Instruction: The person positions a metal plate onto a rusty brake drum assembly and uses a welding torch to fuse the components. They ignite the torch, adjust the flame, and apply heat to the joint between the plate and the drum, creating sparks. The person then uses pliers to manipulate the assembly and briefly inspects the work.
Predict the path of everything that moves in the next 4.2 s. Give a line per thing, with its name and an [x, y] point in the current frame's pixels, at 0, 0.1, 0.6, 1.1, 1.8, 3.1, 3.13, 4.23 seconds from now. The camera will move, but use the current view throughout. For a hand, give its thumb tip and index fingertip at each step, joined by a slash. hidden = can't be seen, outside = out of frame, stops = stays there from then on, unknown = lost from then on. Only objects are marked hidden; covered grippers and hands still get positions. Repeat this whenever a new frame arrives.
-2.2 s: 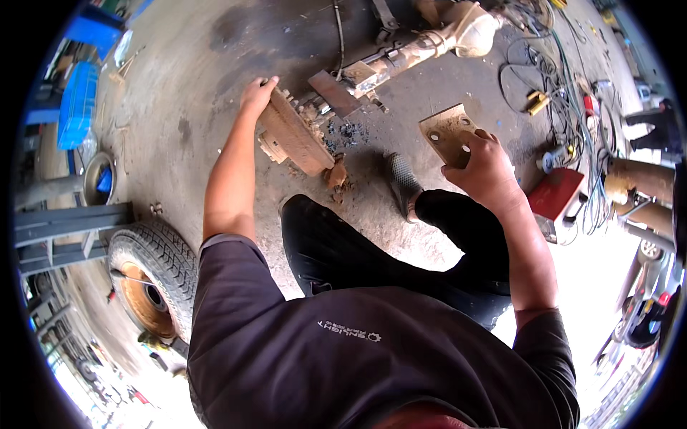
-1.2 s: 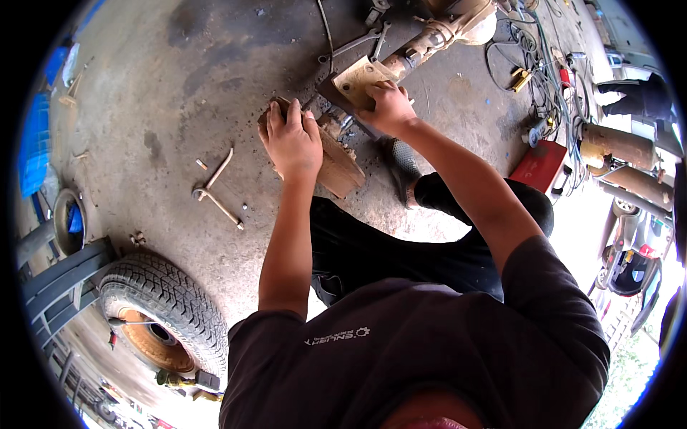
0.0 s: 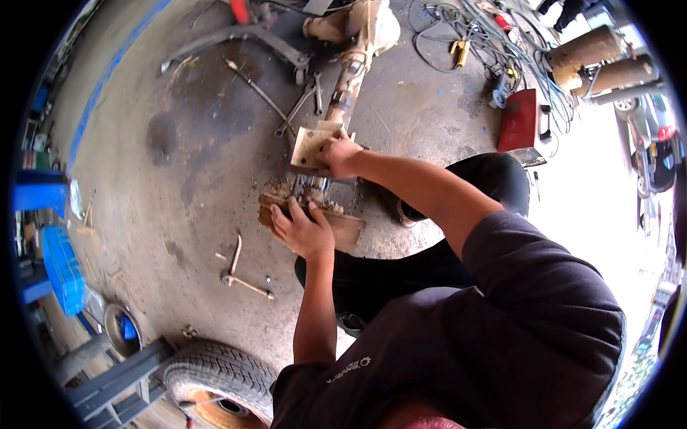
tan metal plate with bolt holes: [313, 148] [312, 150] [315, 145] [326, 142] [326, 142] [324, 152] [324, 152] [312, 161]
dark rusty notched steel plate: [309, 172] [309, 172] [309, 172] [309, 172] [309, 172] [309, 172] [309, 172] [331, 182]
left hand: [311, 204]/[292, 199] [309, 205]/[290, 203] [301, 189]/[293, 193] [258, 172]/[258, 179] [279, 185]/[273, 189] [307, 135]/[299, 128] stops
right hand: [323, 175]/[325, 163] [322, 176]/[324, 165] [317, 177]/[321, 167] [485, 159]/[485, 152] [510, 159]/[514, 144] [444, 190]/[442, 195] [443, 190]/[441, 195] [340, 186]/[349, 198]

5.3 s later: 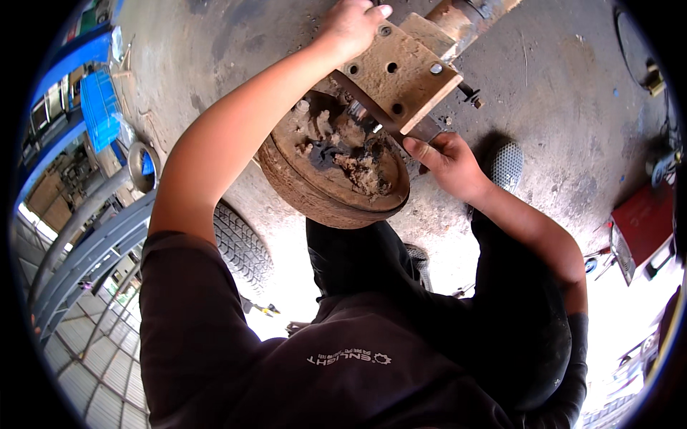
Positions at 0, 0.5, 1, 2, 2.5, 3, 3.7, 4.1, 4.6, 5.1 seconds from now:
tan metal plate with bolt holes: [399, 73] [302, 15] [256, 74] [261, 86] stops
dark rusty notched steel plate: [389, 118] [385, 96] [379, 97] stops
hooked steel bolt with nut: hidden [255, 153] [255, 153] [255, 153] [255, 153] [250, 160] [181, 142] [294, 43] [336, 50] [418, 43]
left hand: [383, 14]/[366, 23] outside [224, 77]/[223, 90] [279, 166]/[269, 171] [276, 160]/[277, 166] [279, 163]/[279, 169] [213, 149]/[211, 140] [314, 65]/[314, 49] [347, 79]/[350, 67] [350, 84]/[346, 80]
right hand: [407, 144]/[419, 166] [413, 145]/[414, 158] [457, 166]/[457, 157] [505, 168]/[505, 181] [532, 86]/[533, 74] [539, 100]/[539, 83] [505, 153]/[503, 142] [504, 156]/[503, 145] [505, 155]/[504, 144] [511, 149]/[512, 146]

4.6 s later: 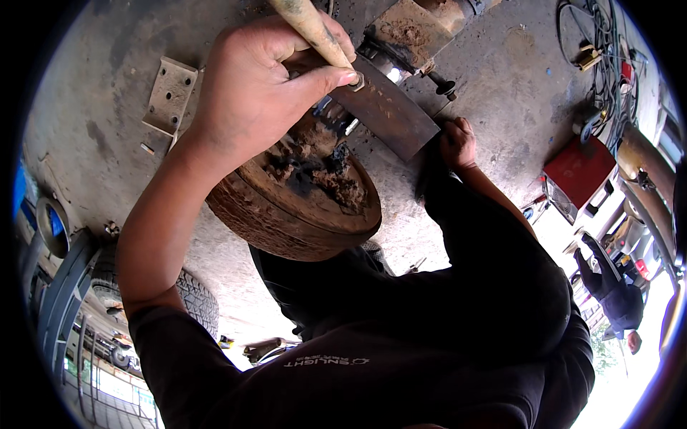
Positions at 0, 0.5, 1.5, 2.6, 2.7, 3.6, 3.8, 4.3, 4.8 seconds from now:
hooked steel bolt with nut: [317, 32] [380, 45] [463, 24] [497, 111] [496, 113] [490, 117] [486, 130] [479, 127] [469, 130]
left hand: [346, 73]/[354, 56] [356, 81]/[349, 75] [329, 46]/[319, 26] [335, 63]/[310, 24] stops
right hand: [446, 136]/[445, 126] [454, 131]/[455, 127] [392, 69]/[393, 49] [428, 90]/[440, 90] [430, 91]/[442, 94] [430, 90]/[451, 98] [422, 97]/[446, 105] [422, 92]/[445, 104] [420, 92]/[427, 97]

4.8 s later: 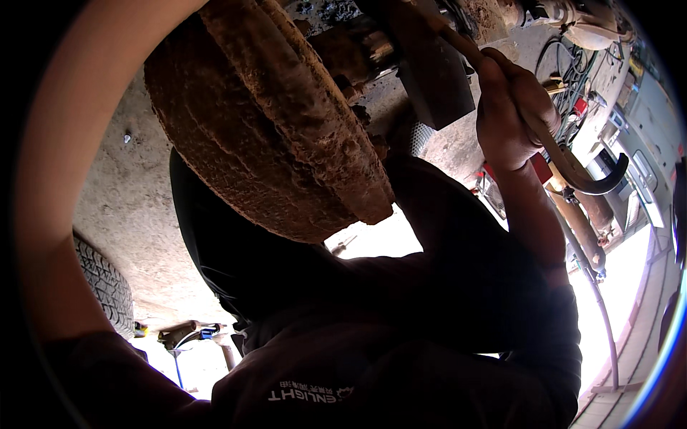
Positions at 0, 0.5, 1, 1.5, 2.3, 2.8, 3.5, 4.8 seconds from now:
dark rusty notched steel plate: [429, 69] [426, 61] [426, 61] [424, 43] [563, 132] [667, 274] [592, 367] hidden
hooked steel bolt with nut: [534, 122] [533, 129] [531, 140] [567, 136] [441, 138] [441, 138] [441, 138] hidden
left hand: outside outside outside outside [500, 54]/[509, 44] unknown
right hand: [483, 66]/[486, 74] [478, 78]/[505, 97] [478, 84]/[512, 112] [522, 83]/[536, 103] [510, 189]/[500, 182] [522, 301]/[536, 284] [473, 326]/[467, 303] [568, 254]/[562, 251]

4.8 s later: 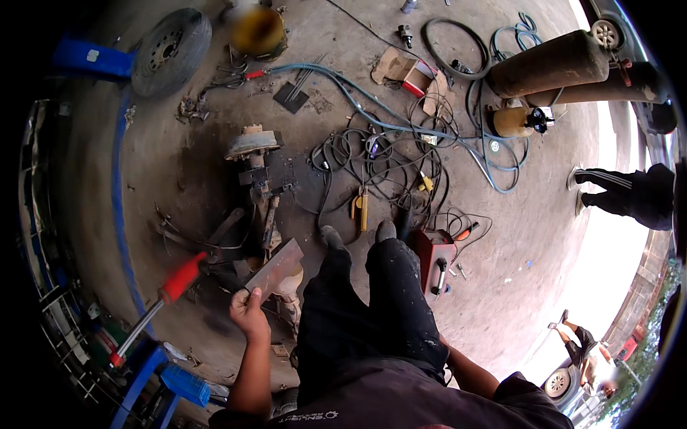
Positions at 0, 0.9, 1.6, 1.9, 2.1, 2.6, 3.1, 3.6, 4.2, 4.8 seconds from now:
dark rusty notched steel plate: [273, 271] outside [268, 4] outside outside outside outside [262, 65] [241, 144] [250, 139]
left hand: [255, 290]/[254, 292] outside [297, 26]/[299, 33] [331, 3]/[331, 7] outside outside outside [288, 84]/[289, 88] [265, 148]/[266, 150] [260, 150]/[262, 150]
right hand: [420, 334]/[416, 334] [505, 56]/[502, 62] outside outside outside outside outside outside outside outside

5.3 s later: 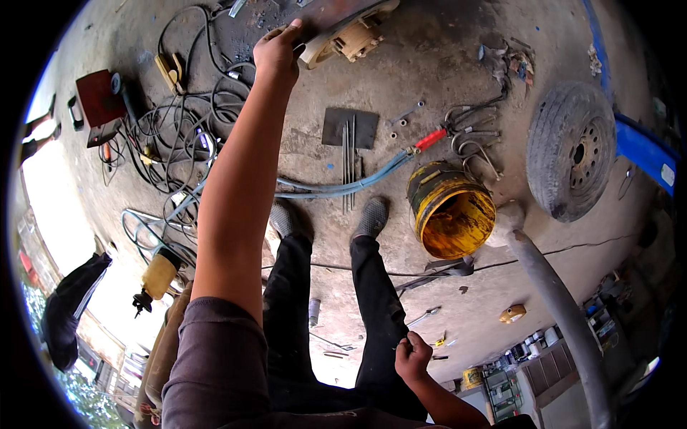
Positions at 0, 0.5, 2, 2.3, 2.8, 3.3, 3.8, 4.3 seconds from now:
dark rusty notched steel plate: [331, 15] [344, 2] stops
red-handled gas torch: [429, 139] [429, 139] [353, 149] [348, 174] [311, 161] [320, 182] [356, 218] [332, 209]
purple lighter: [204, 140] [204, 140] [204, 140] [200, 132] [209, 179] hidden hidden hidden
left hand: [296, 22]/[295, 24] [323, 295]/[314, 289] [206, 136]/[199, 142] [204, 135]/[199, 139] [204, 168]/[204, 164] [319, 248]/[325, 227] [340, 245]/[348, 236] [330, 239]/[332, 229]
right hand: [404, 340]/[405, 342] [403, 177]/[396, 186] [375, 151]/[365, 147] [346, 167]/[345, 156] [289, 147]/[294, 155] [296, 173]/[303, 179] [341, 187]/[340, 195] [316, 179]/[320, 187]

